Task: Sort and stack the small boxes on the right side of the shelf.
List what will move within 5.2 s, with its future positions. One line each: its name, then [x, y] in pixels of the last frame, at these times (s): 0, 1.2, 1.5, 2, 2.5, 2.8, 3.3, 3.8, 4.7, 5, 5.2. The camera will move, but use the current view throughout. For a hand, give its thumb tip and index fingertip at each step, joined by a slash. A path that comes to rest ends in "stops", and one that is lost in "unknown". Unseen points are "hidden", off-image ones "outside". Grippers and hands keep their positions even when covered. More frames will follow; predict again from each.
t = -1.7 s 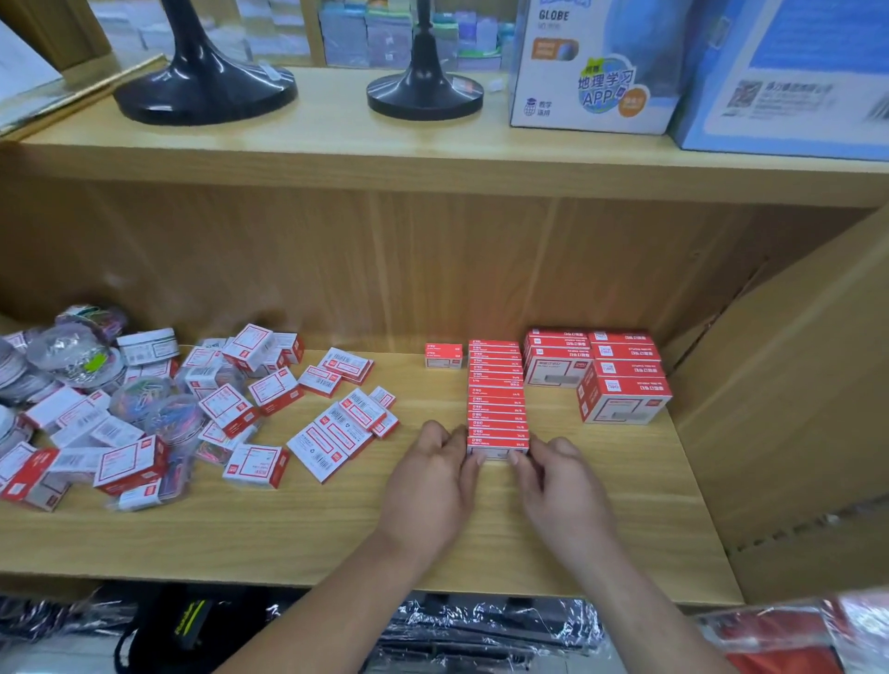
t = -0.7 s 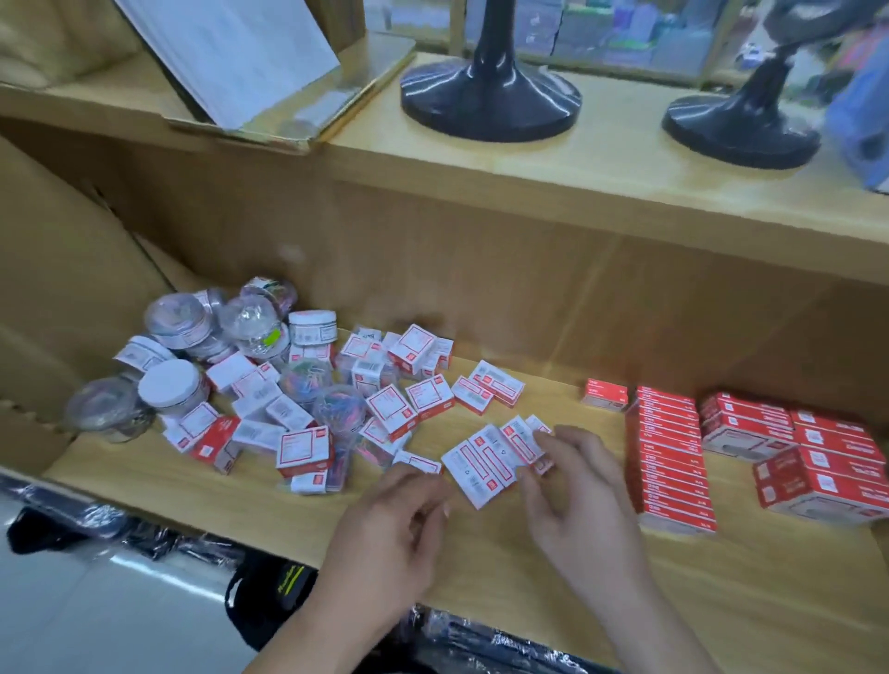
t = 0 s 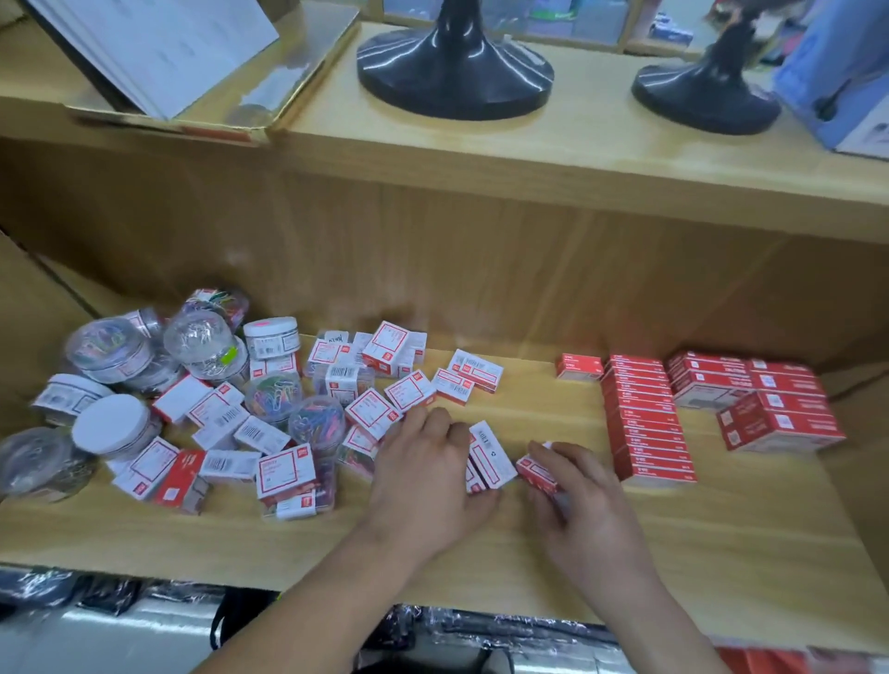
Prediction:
flat red and white staple box: [539, 474] [585, 411] [563, 424] [546, 437] [650, 512] [662, 492] [664, 491] [679, 494] stops
flat red and white staple box: [490, 454] [481, 460] [475, 457] [466, 452] [457, 447] [457, 447] [457, 447] [456, 431] [531, 436] [525, 436] [510, 435]
left hand: [498, 491]/[456, 454] [520, 471]/[495, 434] [561, 469]/[555, 423] [525, 440]/[527, 413] [620, 518]/[616, 509] [632, 498]/[622, 495] [642, 505]/[623, 467] [470, 501]/[476, 445] [435, 454]/[454, 441] [425, 508]/[432, 508] [410, 537]/[415, 503]
right hand: [534, 500]/[532, 450] [583, 433]/[590, 414] [550, 417]/[559, 406] [564, 459]/[556, 432] [670, 538]/[665, 503] [682, 514]/[697, 494] [682, 508]/[674, 486] [551, 511]/[552, 505] [539, 444]/[538, 434] [532, 446]/[539, 440] [515, 446]/[522, 439]

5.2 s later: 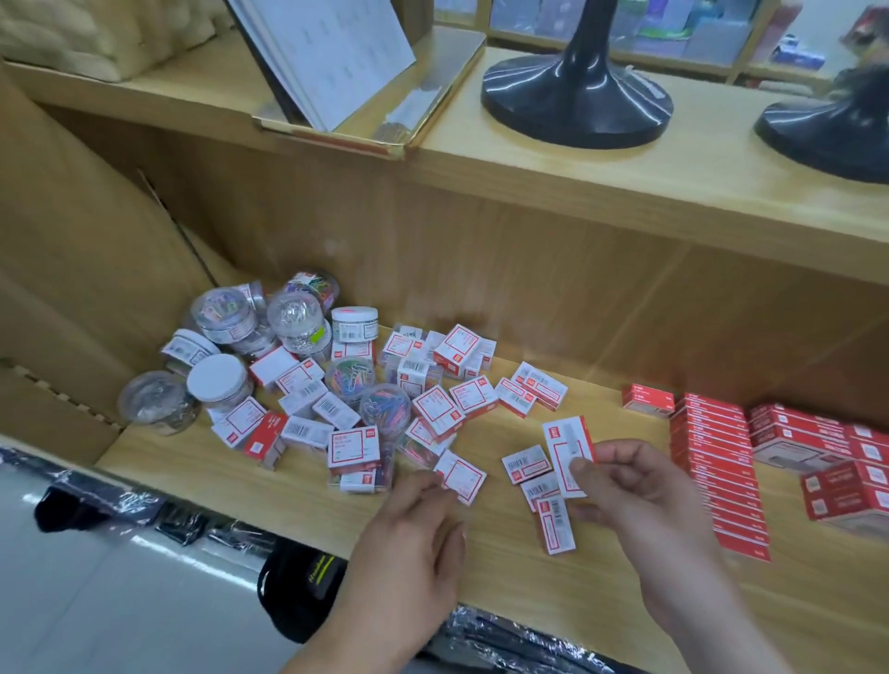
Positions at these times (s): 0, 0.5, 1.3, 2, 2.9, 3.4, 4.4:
flat red and white staple box: [569, 454] [580, 457] [709, 501] [758, 547] [821, 612] [737, 580] [742, 570]
flat red and white staple box: [540, 385] [540, 385] [592, 429] [614, 431] [674, 585] [691, 599] [740, 580]
square red and white box: [460, 477] [478, 472] [482, 476] stops
left hand: [457, 533]/[467, 502] [475, 566]/[485, 498] [587, 431]/[583, 393] [625, 439]/[625, 422] [664, 613]/[673, 567] [655, 597]/[670, 580] [697, 578]/[690, 541]
right hand: [573, 466]/[582, 461] [583, 469]/[592, 464] [723, 508]/[723, 502] [762, 560]/[768, 541] [796, 604]/[795, 578] [756, 608]/[759, 575] [736, 598]/[744, 576]

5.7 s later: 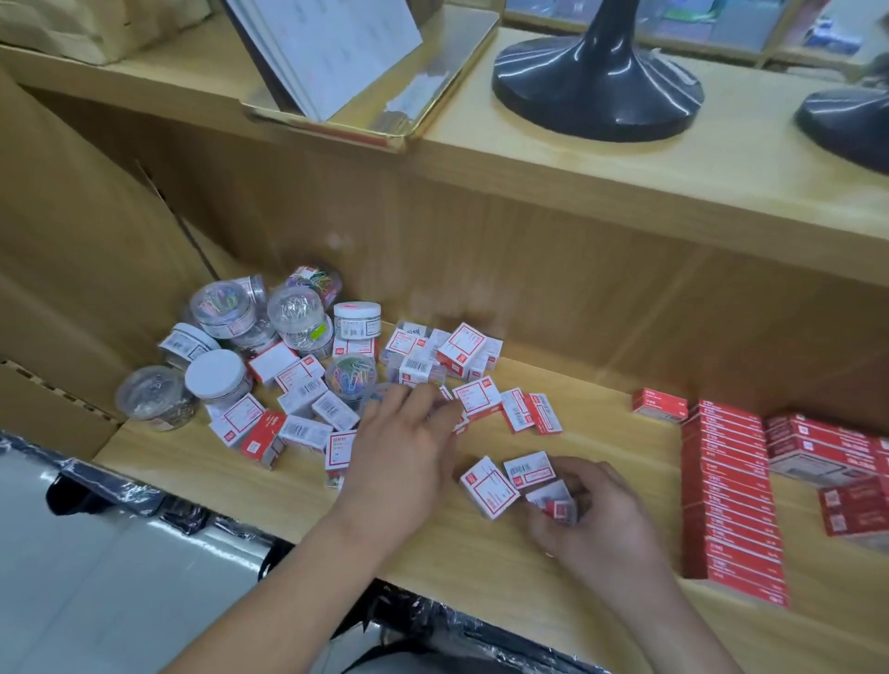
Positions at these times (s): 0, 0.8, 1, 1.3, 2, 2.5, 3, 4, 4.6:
mini red and white staple box: [549, 496] [556, 473] [535, 467] [522, 465] [599, 463] [598, 452] [645, 441] [661, 424] [656, 414]
mini red and white staple box: [563, 513] [563, 513] [563, 513] [563, 513] [563, 513] [563, 513] [563, 513] [563, 513] [584, 518]
square red and white box: [449, 407] [446, 529] [459, 503] [456, 502] hidden hidden [438, 497] stops
left hand: [445, 446]/[454, 413] [467, 564]/[451, 495] [466, 537]/[447, 488] [472, 492]/[473, 472] [588, 467]/[606, 454] [576, 456]/[580, 409] [620, 440]/[624, 418] [596, 537]/[571, 502] [585, 542]/[588, 501]
right hand: [532, 514]/[537, 469] [534, 488]/[544, 449] [512, 484]/[523, 439] [505, 497]/[518, 412] [621, 446]/[603, 451] [618, 461]/[609, 437] [688, 461]/[677, 425] [657, 432]/[662, 414] [666, 444]/[681, 427]

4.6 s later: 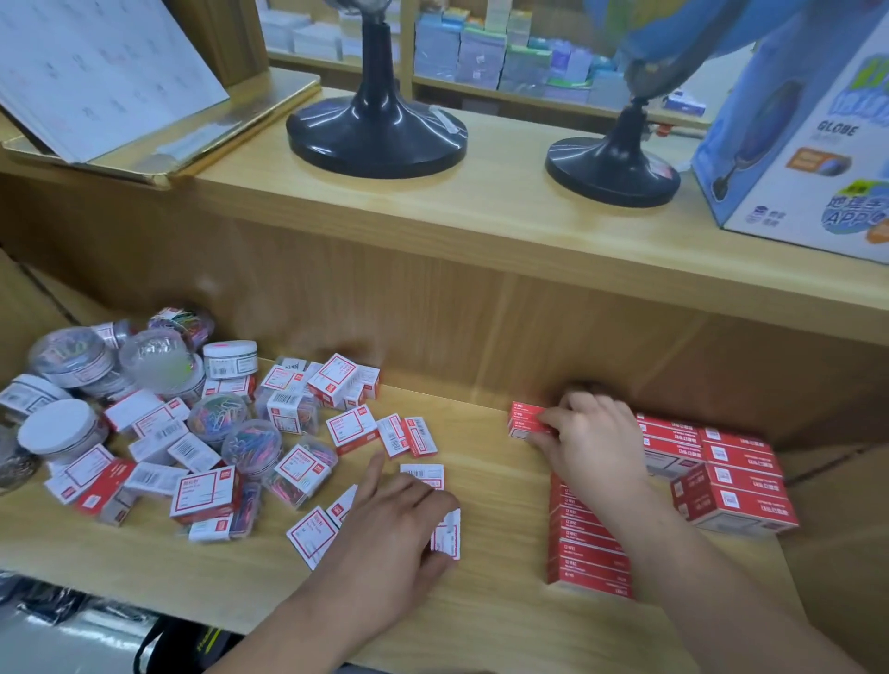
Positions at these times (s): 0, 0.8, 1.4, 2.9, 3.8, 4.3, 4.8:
mini red and white staple box: [446, 535] [487, 514] [487, 459] hidden [529, 433] stops
mini red and white staple box: [422, 475] [422, 475] [422, 475] [422, 475] [450, 491] [514, 454] [519, 449]
square red and white box: [344, 504] [344, 504] [344, 504] hidden [386, 504] [400, 496] [401, 500]
left hand: [447, 559]/[451, 517] [497, 535]/[482, 491] [479, 474]/[470, 474] [407, 481]/[409, 468] [382, 532]/[370, 487] [389, 499]/[394, 476] [343, 450]/[345, 442]
right hand: [535, 454]/[547, 436] [502, 499]/[502, 510] [494, 470]/[489, 474] [466, 458]/[470, 440] [449, 496]/[446, 489] [519, 469]/[513, 454] [500, 460]/[504, 435]

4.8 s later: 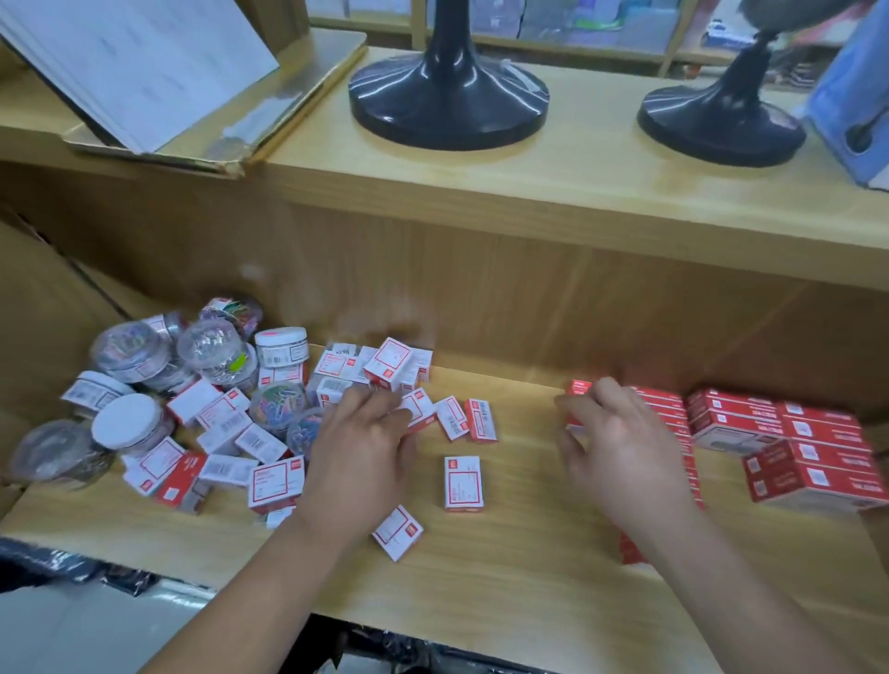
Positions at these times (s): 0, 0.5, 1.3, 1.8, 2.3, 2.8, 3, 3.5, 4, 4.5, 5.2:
mini red and white staple box: [451, 417] [451, 417] [511, 424] [540, 457] [540, 469] [567, 472] [584, 468] [593, 449] stops
mini red and white staple box: [481, 420] [478, 409] [596, 453] [583, 451] [584, 461] [569, 455] [585, 455] [594, 439] stops
left hand: [406, 436]/[406, 429] [389, 442]/[397, 440] [502, 424]/[513, 414] [518, 458]/[527, 432] [532, 479]/[524, 432] [569, 484]/[558, 437] [579, 481]/[579, 448] [585, 460]/[576, 434] [585, 452]/[558, 440] [586, 449]/[563, 431] [599, 449]/[567, 374]
right hand: [565, 441]/[568, 416] [453, 424]/[467, 411] [613, 447]/[609, 423] [602, 454]/[603, 430] [605, 462]/[599, 439] [584, 482]/[588, 442] [604, 484]/[605, 452] [648, 439]/[651, 420] [614, 456]/[615, 435] [608, 456]/[612, 424] [620, 426]/[624, 403]

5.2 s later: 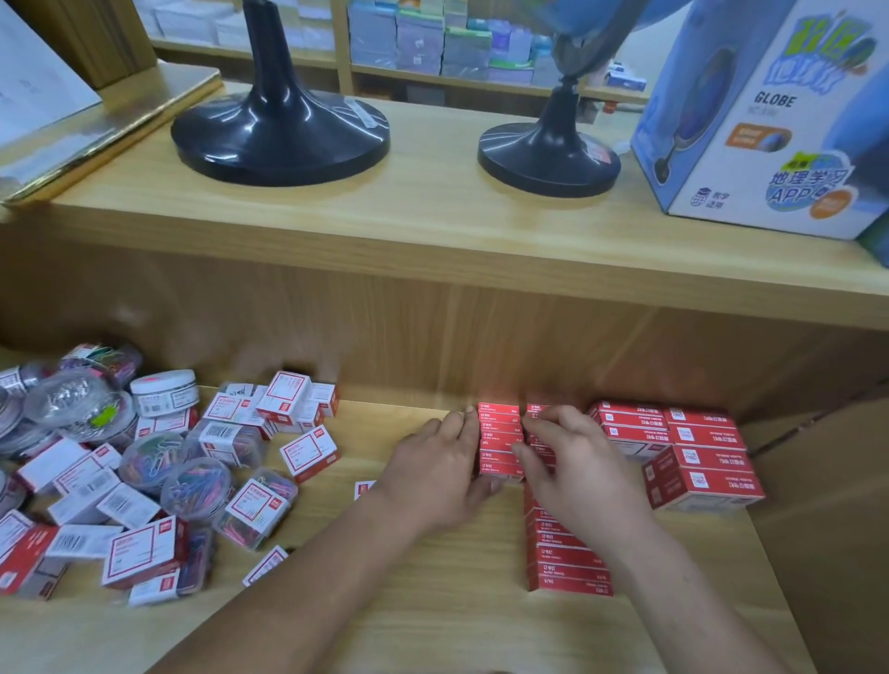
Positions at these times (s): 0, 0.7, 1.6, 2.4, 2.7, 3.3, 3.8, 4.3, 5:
square red and white box: [365, 489] [365, 489] [390, 535] [306, 510] [277, 517] [270, 522] [290, 510] [359, 449] [403, 421]
square red and white box: [267, 567] [267, 567] [284, 590] [288, 567] stops
square red and white box: [283, 396] [283, 396] [283, 396] [283, 396] [283, 396] [283, 396] [283, 396] [298, 387] [380, 471]
left hand: [504, 472]/[473, 398] [361, 468]/[371, 447] [287, 573]/[290, 546] [262, 602]/[262, 549] [197, 651]/[194, 613] [148, 582]/[127, 531] [155, 550]/[140, 510] [328, 404]/[295, 382] [392, 483]/[394, 447]
right hand: [520, 447]/[526, 423] [454, 483]/[453, 459] [407, 538]/[412, 509] [333, 515]/[352, 486] [308, 527]/[324, 504] [302, 525]/[315, 497] [330, 508]/[332, 498] [388, 458]/[393, 444] [430, 432]/[430, 420]

